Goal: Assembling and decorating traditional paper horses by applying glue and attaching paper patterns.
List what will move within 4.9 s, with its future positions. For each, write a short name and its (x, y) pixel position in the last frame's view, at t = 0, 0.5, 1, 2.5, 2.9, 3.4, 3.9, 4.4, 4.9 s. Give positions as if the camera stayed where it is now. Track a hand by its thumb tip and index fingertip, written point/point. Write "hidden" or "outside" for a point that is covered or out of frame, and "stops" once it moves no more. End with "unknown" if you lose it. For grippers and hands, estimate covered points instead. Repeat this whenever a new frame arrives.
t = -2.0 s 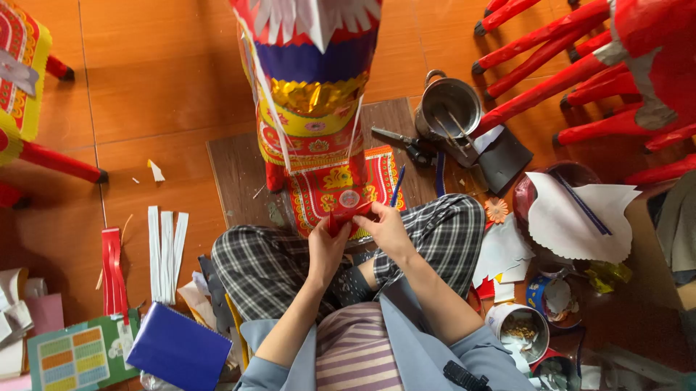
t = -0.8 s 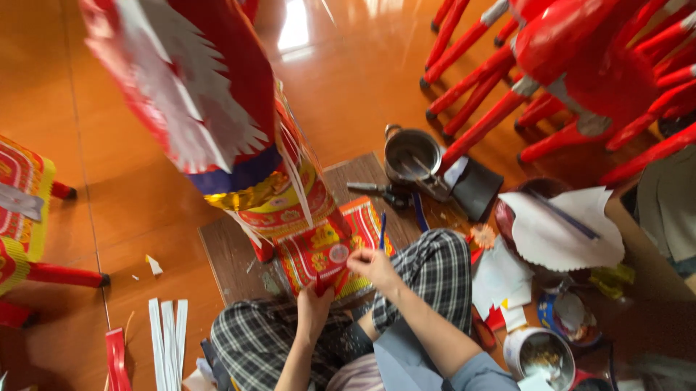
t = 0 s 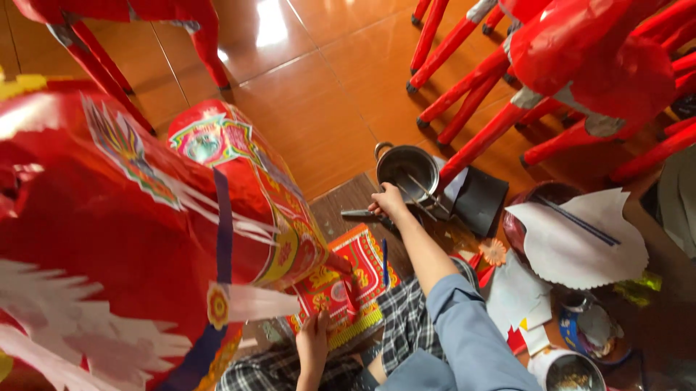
red paper horse ear: (309, 307) (320, 323) (332, 340) (314, 390) (297, 346) (297, 350) (295, 347) (302, 353) (306, 350)
red paper horse ear: (350, 299) (350, 299) (334, 299) hidden (330, 333) (332, 318) (331, 318) hidden hidden
right hand: (373, 197)/(382, 183) (367, 197)/(373, 176) (341, 290)/(341, 285) (328, 387)/outside (328, 346)/(315, 337) (331, 350)/(321, 341) (318, 344)/(318, 343) (314, 343)/(315, 345) (318, 336)/(319, 332)

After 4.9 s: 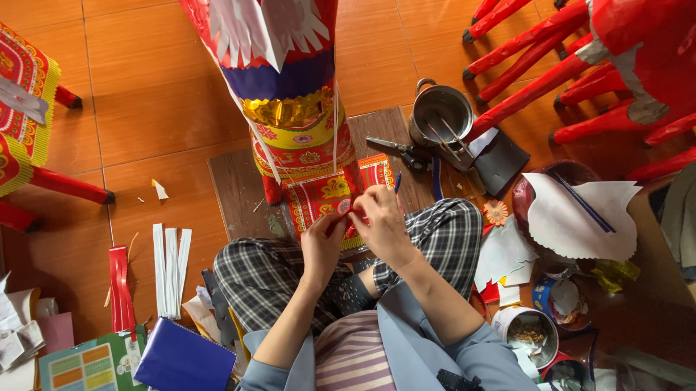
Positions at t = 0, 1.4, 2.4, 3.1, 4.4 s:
red paper horse ear: (338, 223) (348, 217) (342, 217) (320, 221) (315, 224)
red paper horse ear: hidden (361, 207) (353, 217) (334, 222) (326, 230)
thin glue stick: (443, 141) (443, 141) (444, 134) (434, 131) (428, 133)
left hand: (342, 222)/(345, 215) (348, 239)/(350, 215) (358, 244)/(355, 234) (337, 240)/(333, 237) (330, 241)/(333, 240)
right hand: (352, 214)/(356, 208) (360, 215)/(355, 187) (453, 147)/(452, 147) (439, 162)/(435, 150) (431, 160)/(426, 155)

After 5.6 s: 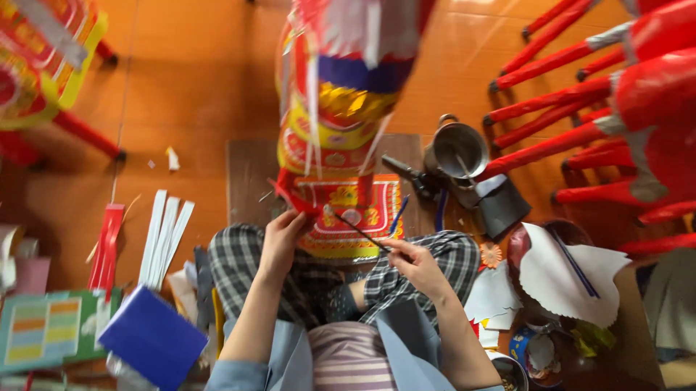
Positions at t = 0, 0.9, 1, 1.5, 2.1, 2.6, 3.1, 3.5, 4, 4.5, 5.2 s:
red paper horse ear: (286, 197) (292, 198) (293, 199) (292, 198) (286, 189) (318, 206) (341, 207) (297, 199) outside outside outside
red paper horse ear: (302, 205) (306, 209) (304, 210) (306, 203) (304, 203) (333, 222) (356, 208) (416, 172) outside outside outside
thin glue stick: (361, 231) (350, 229) (348, 229) (347, 227) (361, 219) (470, 163) (479, 187) stops
left hand: (306, 214)/(309, 216) (298, 213)/(308, 216) (295, 215)/(305, 220) (298, 218)/(309, 221) (297, 214)/(304, 215) (327, 232)/(324, 241) (348, 230)/(348, 235) (302, 228)/(309, 214) outside outside outside
right hand: (391, 256)/(382, 242) (383, 252)/(370, 240) (381, 250)/(368, 238) (379, 246)/(369, 238) (387, 240)/(378, 231) (473, 184)/(467, 172) (359, 233)/(350, 229) (397, 196)/(398, 198) outside outside outside

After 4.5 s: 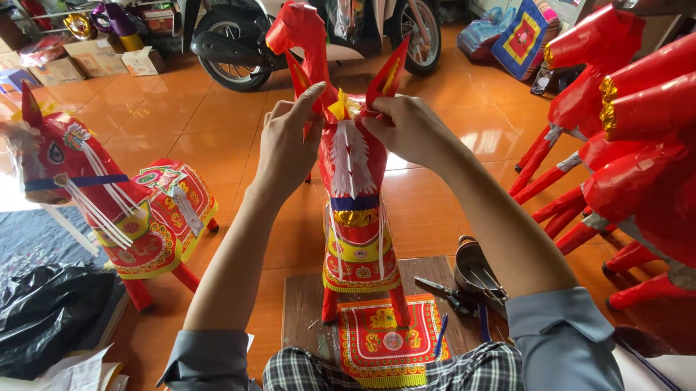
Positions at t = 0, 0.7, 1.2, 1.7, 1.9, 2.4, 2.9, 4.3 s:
red paper horse ear: (301, 81) (304, 102) (295, 100) (302, 102) (303, 101) (301, 100) (312, 100) (307, 106)
red paper horse ear: (388, 74) (388, 85) (369, 90) (377, 95) (388, 87) (385, 91) (390, 94) (383, 89)
left hand: (322, 122)/(324, 85) (332, 141)/(349, 102) (331, 135)/(337, 97) (331, 137)/(339, 97) (334, 135)/(344, 94) (333, 138)/(343, 91) (343, 140)/(349, 96) (363, 104)/(376, 58)
right hand: (369, 124)/(373, 124) (382, 142)/(374, 102) (393, 140)/(366, 116) (392, 139)/(370, 130) (383, 144)/(365, 125) (390, 143)/(358, 130) (394, 142)/(363, 138) (394, 134)/(364, 142)

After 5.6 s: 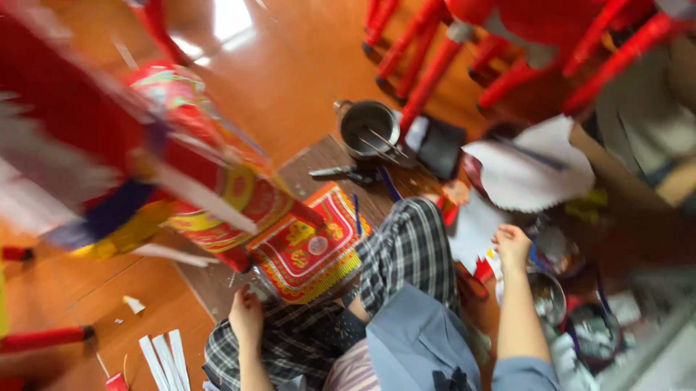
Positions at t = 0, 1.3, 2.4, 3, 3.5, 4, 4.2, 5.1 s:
peach paper flower: (457, 192) (468, 191) (321, 296) (318, 284) (355, 259) (336, 284) (332, 277) (297, 301)
peach paper flower: hidden hidden hidden hidden (324, 303) (330, 276) (325, 271) (462, 186)
left hand: (250, 299)/(248, 287) (273, 310)/(272, 301) (318, 299)/(316, 297) (304, 297)/(297, 273) (321, 301)/(321, 302) (327, 283)/(328, 282) (314, 274)/(317, 270) (293, 300)/(291, 293)
right hand: (496, 230)/(498, 229) (470, 190)/(467, 195) (310, 284)/(323, 293) (324, 282)/(333, 286) (361, 254)/(368, 256) (345, 277)/(336, 260) (345, 278)/(335, 257) (378, 164)/(373, 157)

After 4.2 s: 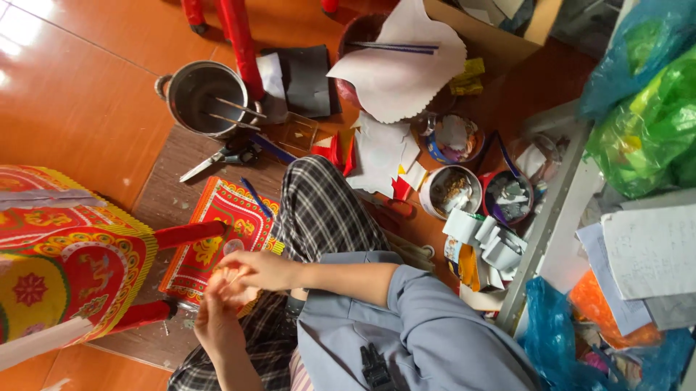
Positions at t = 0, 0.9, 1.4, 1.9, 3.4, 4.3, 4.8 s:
thin glue stick: (234, 122) (220, 125) (213, 150) (190, 148) (339, 74) (223, 285) (226, 274)
peach paper flower: (232, 286) (216, 320) (204, 331) (206, 332) (193, 308) (181, 300) (190, 295)
peach paper flower: (223, 282) (336, 112) stops
left hand: (212, 291)/(217, 284) (211, 322)/(207, 316) (195, 329)/(200, 322) (199, 325)/(210, 322) (193, 314)/(192, 313) (174, 318)/(171, 302) (180, 311)/(181, 295)
right hand: (240, 282)/(222, 265) (233, 133)/(224, 128) (230, 172)/(224, 160) (207, 171)/(203, 181) (341, 122)/(345, 114) (257, 288)/(237, 291) (262, 277)/(243, 277)

